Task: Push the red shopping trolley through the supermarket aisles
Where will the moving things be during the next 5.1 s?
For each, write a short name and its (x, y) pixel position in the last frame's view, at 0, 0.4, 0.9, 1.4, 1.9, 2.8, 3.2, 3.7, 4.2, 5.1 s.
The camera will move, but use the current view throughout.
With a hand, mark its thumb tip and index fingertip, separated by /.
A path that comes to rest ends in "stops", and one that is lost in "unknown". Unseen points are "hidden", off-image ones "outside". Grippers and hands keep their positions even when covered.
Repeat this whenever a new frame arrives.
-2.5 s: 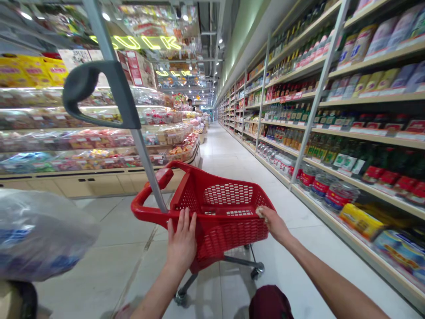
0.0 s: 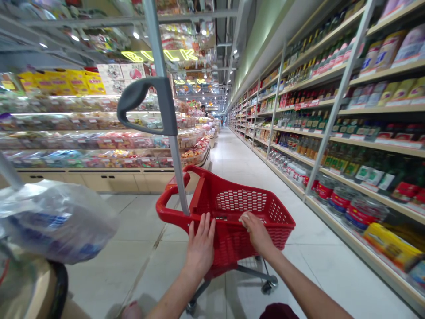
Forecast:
crumpled white wiping cloth: (243, 219) (211, 219) (169, 174) (171, 201) (171, 182) (189, 227) (198, 224) (217, 222) (235, 220) (277, 223)
left hand: (209, 241)/(214, 220) (195, 232)/(202, 214) (166, 231)/(175, 206) (165, 231)/(174, 207) (164, 229)/(174, 207) (164, 229)/(175, 207) (165, 227)/(174, 206) (189, 230)/(192, 210) (205, 228)/(210, 212) (206, 232)/(209, 214)
right hand: (253, 228)/(243, 220) (219, 231)/(210, 215) (177, 192)/(162, 190) (180, 201)/(170, 199) (182, 198)/(172, 196) (198, 245)/(188, 239) (203, 246)/(194, 239) (226, 228)/(216, 219) (233, 227)/(228, 215) (278, 231)/(270, 221)

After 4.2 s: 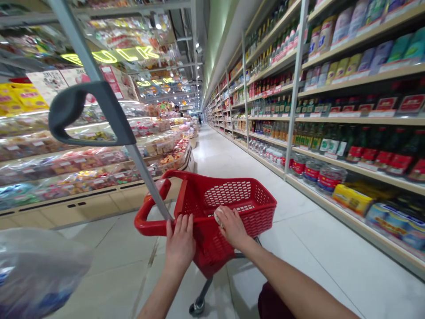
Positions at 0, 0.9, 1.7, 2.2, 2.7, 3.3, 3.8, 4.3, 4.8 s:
crumpled white wiping cloth: (218, 216) (259, 207) (258, 211) (268, 209) (245, 246) (218, 222) (206, 252) (183, 264) (178, 232)
left hand: (188, 234)/(191, 216) (190, 237)/(192, 218) (197, 237)/(196, 218) (197, 239)/(197, 218) (198, 245)/(200, 223) (188, 269)/(192, 244) (174, 281)/(180, 252) (160, 289)/(164, 257) (171, 250)/(171, 226)
right hand: (218, 224)/(211, 213) (261, 214)/(252, 207) (268, 218)/(257, 206) (277, 230)/(266, 218) (255, 247)/(241, 241) (230, 243)/(217, 237) (208, 258)/(197, 256) (184, 269)/(172, 269) (183, 240)/(171, 233)

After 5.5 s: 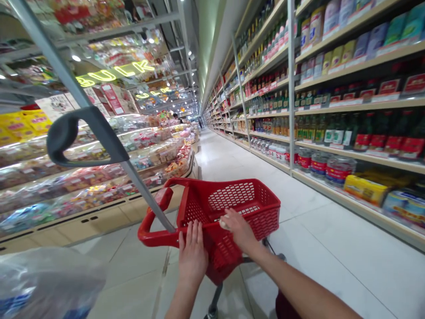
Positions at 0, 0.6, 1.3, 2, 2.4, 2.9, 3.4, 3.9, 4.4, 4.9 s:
crumpled white wiping cloth: (224, 222) (236, 216) (247, 210) (239, 214) (232, 214) (232, 215) (233, 214) (229, 216) (188, 229) (190, 238)
left hand: (201, 246)/(200, 223) (203, 245)/(201, 223) (201, 248)/(199, 225) (203, 248)/(200, 225) (207, 248)/(203, 225) (208, 250)/(205, 226) (210, 253)/(208, 229) (167, 245)/(161, 229) (169, 244)/(169, 229) (172, 243)/(177, 227)

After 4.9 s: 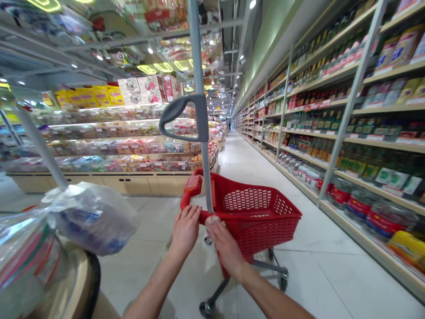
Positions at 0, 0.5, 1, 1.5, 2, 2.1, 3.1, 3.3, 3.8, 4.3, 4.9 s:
red shopping trolley: (239, 219) (240, 218) (241, 216) (239, 214) (237, 220) (234, 225) (222, 254) (219, 257) (211, 250) (208, 252) (214, 254)
crumpled white wiping cloth: (211, 223) (204, 165) (208, 160) (236, 217) (259, 222) (263, 226) (263, 242) (221, 227) (189, 233) (194, 234) (238, 245)
left hand: (197, 221)/(203, 209) (201, 221)/(202, 212) (209, 224)/(209, 216) (224, 226)/(222, 208) (230, 225)/(227, 212) (229, 226)/(221, 209) (262, 249)/(263, 235) (212, 240)/(223, 227) (196, 243)/(207, 222) (201, 245)/(207, 228) (221, 250)/(230, 233)
right hand: (219, 249)/(210, 239) (213, 179)/(201, 169) (219, 182)/(206, 176) (248, 233)/(235, 227) (265, 232)/(249, 221) (272, 234)/(255, 220) unknown

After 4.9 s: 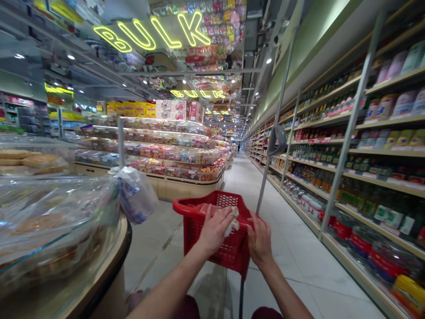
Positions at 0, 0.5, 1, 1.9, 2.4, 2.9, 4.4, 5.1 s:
crumpled white wiping cloth: (232, 221) (215, 217) (206, 211) (239, 223) (248, 226) (223, 217) (208, 214) (238, 224)
left hand: (220, 223)/(228, 212) (219, 220)/(225, 208) (207, 218)/(214, 206) (226, 224)/(235, 213) (239, 227)/(246, 216) (225, 222)/(231, 211) (197, 219)/(206, 207) (224, 224)/(234, 213)
right hand: (249, 226)/(249, 211) (254, 227)/(252, 212) (255, 227)/(253, 213) (255, 228)/(254, 214) (259, 226)/(261, 211) (264, 220)/(264, 206) (248, 227)/(245, 214) (251, 226)/(250, 210)

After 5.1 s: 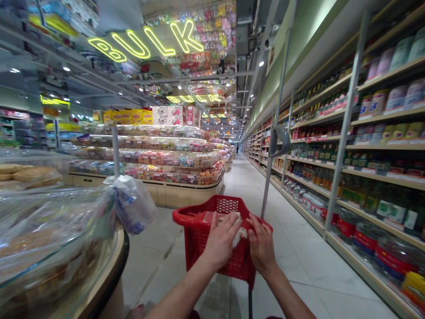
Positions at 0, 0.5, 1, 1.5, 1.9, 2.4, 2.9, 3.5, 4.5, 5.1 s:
crumpled white wiping cloth: (239, 230) (251, 230) (215, 220) (215, 220) (207, 220) (229, 228) (217, 227) (192, 216) (249, 240) (199, 218)
left hand: (225, 231)/(234, 218) (245, 231)/(251, 220) (221, 224)/(226, 213) (212, 224)/(218, 212) (205, 224)/(212, 213) (213, 228)/(221, 216) (203, 227)/(212, 215) (195, 220)/(202, 208) (237, 233)/(244, 222) (202, 224)/(209, 211)
right hand: (253, 231)/(251, 215) (275, 223)/(273, 209) (267, 222)/(266, 209) (253, 226)/(252, 211) (251, 227)/(249, 212) (245, 227)/(243, 213) (246, 229)/(244, 216) (248, 231)/(245, 217) (257, 228)/(258, 210) (252, 229)/(253, 212)

